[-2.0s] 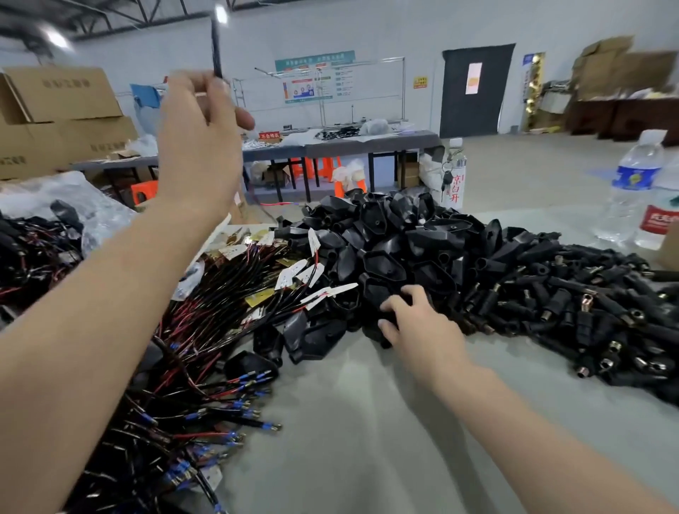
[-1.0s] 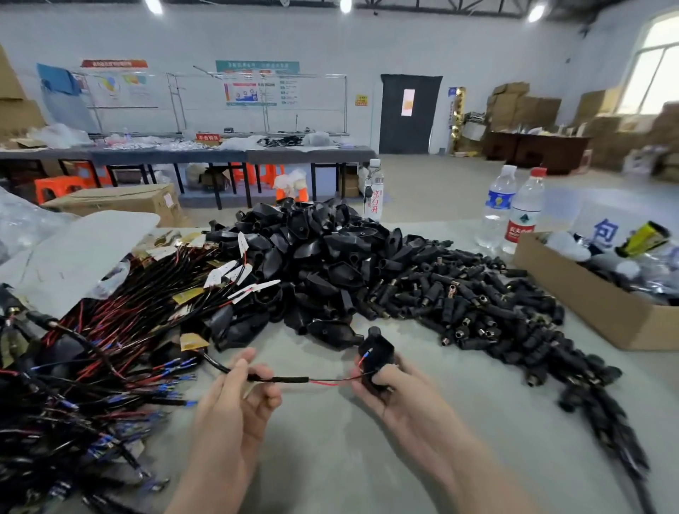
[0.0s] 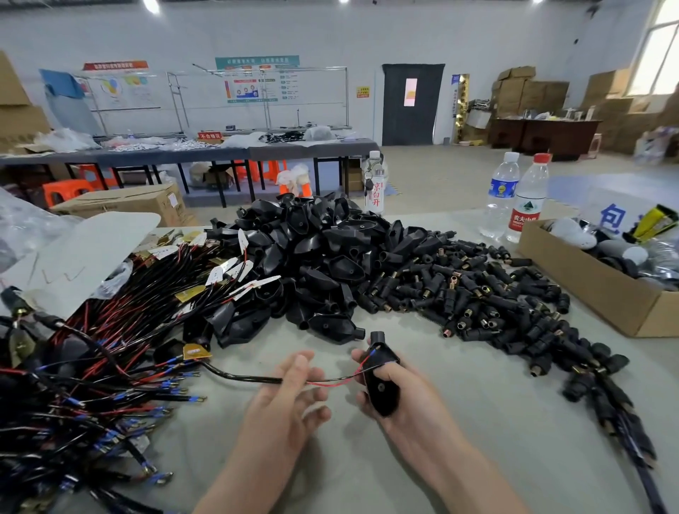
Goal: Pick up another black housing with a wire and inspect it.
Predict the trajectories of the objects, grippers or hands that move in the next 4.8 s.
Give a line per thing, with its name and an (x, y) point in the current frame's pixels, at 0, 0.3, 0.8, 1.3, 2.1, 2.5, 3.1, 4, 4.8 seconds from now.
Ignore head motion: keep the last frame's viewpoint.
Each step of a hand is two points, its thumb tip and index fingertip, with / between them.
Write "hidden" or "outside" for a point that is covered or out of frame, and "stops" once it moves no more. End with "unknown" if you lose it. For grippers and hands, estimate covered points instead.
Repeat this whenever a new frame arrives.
black cable with red lead and yellow LED board: (271, 380) (270, 387) (264, 385) (261, 377) (274, 378) (277, 377) (287, 373) (329, 362) (344, 367)
black plastic lamp housing: (380, 375) (371, 381) (357, 381) (352, 382) (348, 373) (327, 371) (328, 380) (321, 377) (317, 377)
left hand: (305, 362)/(317, 356) (337, 374)/(356, 371) (322, 368)/(342, 362) (321, 369)/(332, 362) (331, 376)/(339, 374) (335, 380)/(334, 373) (344, 393)/(326, 398) (341, 386)/(314, 345) (301, 362)/(305, 355)
right hand: (370, 375)/(355, 352) (360, 373)/(354, 347) (355, 377)/(339, 359) (350, 378)/(346, 357) (329, 386)/(318, 370) (364, 360)/(340, 359) (366, 352)/(354, 355) (365, 359)/(347, 356) (370, 358)/(364, 345)

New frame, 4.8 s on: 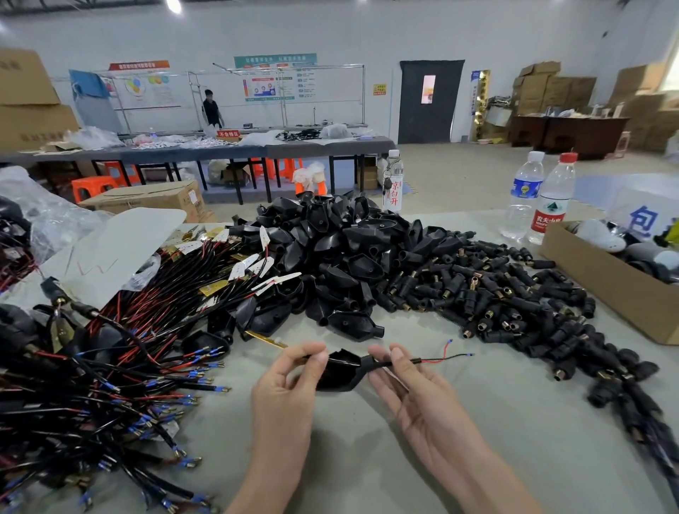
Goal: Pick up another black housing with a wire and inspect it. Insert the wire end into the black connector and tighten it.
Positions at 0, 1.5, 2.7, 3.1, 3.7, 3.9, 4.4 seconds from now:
black cable with red lead and yellow LED board: (366, 364) (407, 366) (354, 362) (325, 409) (307, 427) (304, 428) (325, 441)
black plastic lamp housing: (339, 372) (336, 381) (261, 366) (239, 393) (214, 410) (211, 413) (225, 406)
left hand: (324, 356)/(328, 349) (316, 361)/(322, 348) (228, 358)/(247, 351) (384, 388)/(382, 368) (354, 397)/(363, 389) (361, 382)/(366, 385) (398, 416)/(389, 414)
right hand: (392, 356)/(384, 343) (378, 366)/(379, 356) (441, 343)/(413, 337) (390, 350)/(374, 342) (478, 346)/(487, 317) (472, 337)/(479, 318) (478, 329)/(488, 324)

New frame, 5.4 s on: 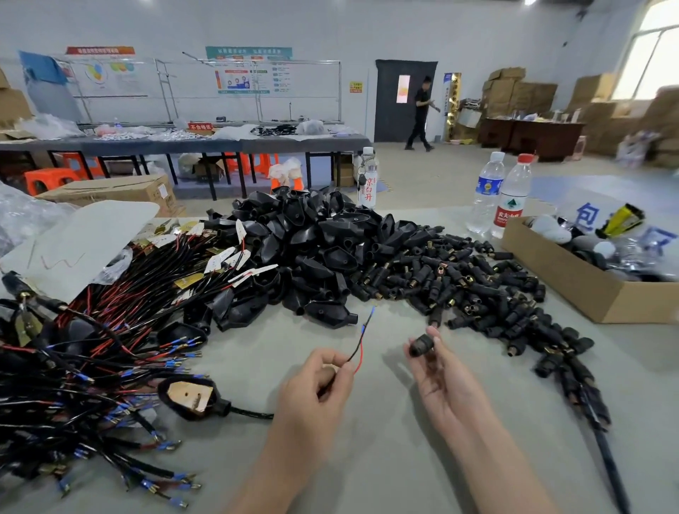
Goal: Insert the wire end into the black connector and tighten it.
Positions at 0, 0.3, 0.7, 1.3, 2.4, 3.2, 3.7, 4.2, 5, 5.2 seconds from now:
black cable with red lead and yellow LED board: (289, 411) (300, 407) (303, 410) (301, 407) (275, 403) (282, 397) (279, 364) (282, 365) (270, 373) (269, 373)
black plastic lamp housing: (193, 396) (208, 388) (212, 388) (207, 387) (195, 390) (200, 393) (202, 390) (204, 387) (197, 381) (196, 382)
black cylindrical connector with threaded metal tip: (422, 344) (417, 337) (413, 334) (409, 333) (359, 352) (367, 350) (374, 345) (374, 344) (366, 348) (362, 350)
left hand: (348, 364)/(349, 371) (359, 369)/(373, 368) (366, 378)/(379, 378) (358, 370)/(365, 378) (325, 342)/(337, 340) (309, 340)/(317, 333) (332, 361)/(338, 364) (333, 363)/(337, 366) (337, 359)/(331, 348) (333, 354)/(335, 352)
right hand: (430, 335)/(421, 327) (425, 326)/(414, 321) (422, 323)/(412, 320) (422, 319)/(413, 316) (379, 336)/(366, 337) (384, 339)/(371, 337) (390, 337)/(381, 331) (393, 335)/(382, 330) (385, 338)/(375, 332) (382, 341)/(370, 334)

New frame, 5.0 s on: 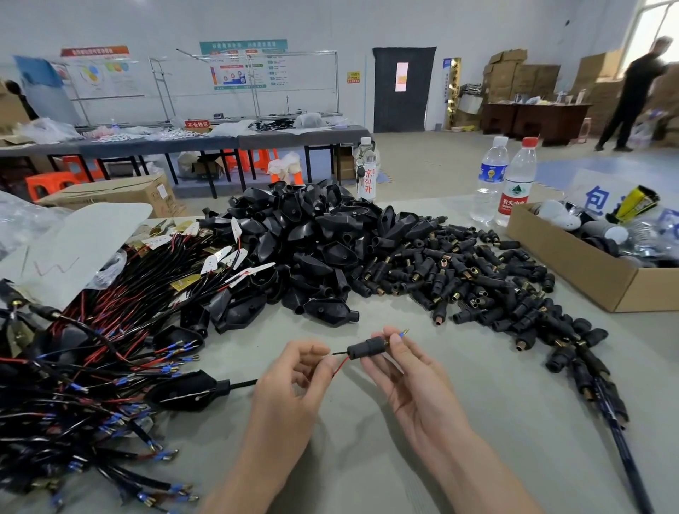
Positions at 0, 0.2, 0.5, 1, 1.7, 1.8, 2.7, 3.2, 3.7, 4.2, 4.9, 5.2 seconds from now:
black cable with red lead and yellow LED board: (265, 379) (265, 379) (275, 373) (278, 369) (276, 364) (276, 366) (297, 396) (319, 380) (318, 384) (325, 372) (366, 353) (382, 349)
black plastic lamp housing: (188, 391) (187, 391) (187, 391) (185, 390) (184, 390) (185, 389) (195, 387) (222, 388) (222, 390) (233, 387) (252, 394) (280, 390)
black cylindrical connector with threaded metal tip: (367, 348) (363, 350) (359, 351) (357, 350) (359, 348) (357, 347) (351, 363) (376, 350) (364, 359) (354, 360) (340, 363) (334, 368)
left hand: (335, 362)/(329, 350) (332, 357)/(334, 354) (338, 359)/(339, 362) (336, 360)/(337, 356) (331, 366)/(330, 356) (330, 365)/(330, 356) (346, 378)/(348, 376) (341, 375)/(344, 373) (343, 377)/(343, 382) (334, 373)/(333, 372) (331, 373)/(326, 368) (325, 378)/(325, 375)
right hand: (386, 338)/(376, 331) (383, 340)/(371, 334) (380, 342)/(371, 334) (377, 343)/(368, 331) (382, 344)/(373, 326) (381, 345)/(371, 327) (397, 334)/(390, 321) (393, 336)/(373, 328) (380, 343)/(362, 336) (370, 350)/(355, 340) (402, 330)/(378, 336) (422, 325)/(399, 323)

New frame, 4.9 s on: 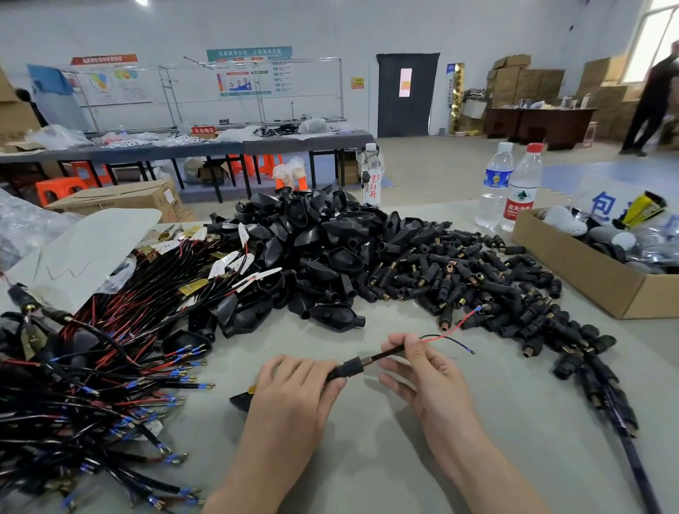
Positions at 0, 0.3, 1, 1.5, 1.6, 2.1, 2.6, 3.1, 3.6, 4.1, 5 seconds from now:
black cable with red lead and yellow LED board: (373, 358) (389, 354) (406, 356) (409, 352) (405, 353) (410, 351) (411, 353) (408, 348) (407, 345) (413, 345) (418, 346)
black plastic lamp housing: (260, 399) (288, 395) (316, 383) (319, 379) (318, 377) (321, 376) (322, 379) (320, 375) stops
black cylindrical connector with threaded metal tip: (347, 369) (341, 373) (366, 366) (370, 362) (367, 362) (372, 362) (373, 365) (360, 362) stops
left hand: (338, 379)/(333, 373) (332, 384)/(332, 380) (336, 393)/(336, 369) (335, 391)/(337, 368) (333, 389)/(335, 363) (343, 388)/(344, 360) (345, 387)/(348, 364) (345, 379)/(342, 358) (339, 378)/(338, 355) (341, 379)/(341, 356) (344, 378)/(342, 357)
right hand: (409, 335)/(385, 342) (429, 331)/(406, 328) (380, 362)/(372, 347) (381, 364)/(373, 341) (381, 358)/(376, 344) (387, 344)/(380, 348) (383, 350)/(378, 355) (384, 347)/(376, 348) (426, 331)/(414, 342) (397, 343)/(391, 342) (390, 347)/(389, 344)

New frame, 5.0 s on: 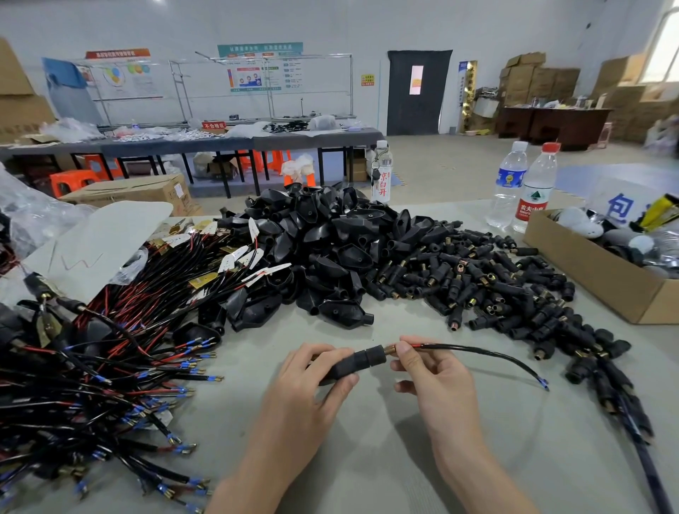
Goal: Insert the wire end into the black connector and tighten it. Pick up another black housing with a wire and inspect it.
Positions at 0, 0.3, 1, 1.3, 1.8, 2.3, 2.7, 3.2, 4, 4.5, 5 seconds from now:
black cable with red lead and yellow LED board: (428, 346) (429, 349) (417, 358) (384, 365) hidden hidden hidden hidden hidden hidden hidden
black plastic lamp housing: (327, 370) (326, 372) (311, 383) (263, 385) hidden hidden hidden hidden hidden hidden hidden
black cylindrical connector with threaded metal tip: (369, 357) (369, 359) (350, 373) (316, 374) hidden hidden hidden hidden hidden hidden hidden
black cable with red lead and yellow LED board: hidden hidden hidden hidden hidden hidden (197, 290) (161, 197) (275, 350) (284, 352) (281, 352)
black plastic lamp housing: (344, 314) (344, 314) (344, 314) (344, 314) (344, 314) (344, 314) (345, 313) (346, 311) (381, 353) (371, 356) (357, 369)
left hand: (353, 375)/(351, 354) (354, 376)/(354, 354) (362, 378)/(359, 369) (326, 380)/(332, 366) (36, 306)/(39, 272) (178, 307)/(181, 297) (195, 287)/(194, 295) (148, 182)/(168, 187) (250, 335)/(270, 342) (263, 332)/(278, 333) (260, 331)/(275, 332)
right hand: (399, 345)/(398, 342) (401, 346)/(401, 343) (374, 358)/(372, 358) (353, 368)/(348, 363) (265, 375)/(244, 369) (370, 322)/(360, 309) (350, 323)/(362, 301) (340, 313)/(362, 301) (396, 340)/(379, 334) (385, 361)/(369, 339) (376, 369)/(357, 347)

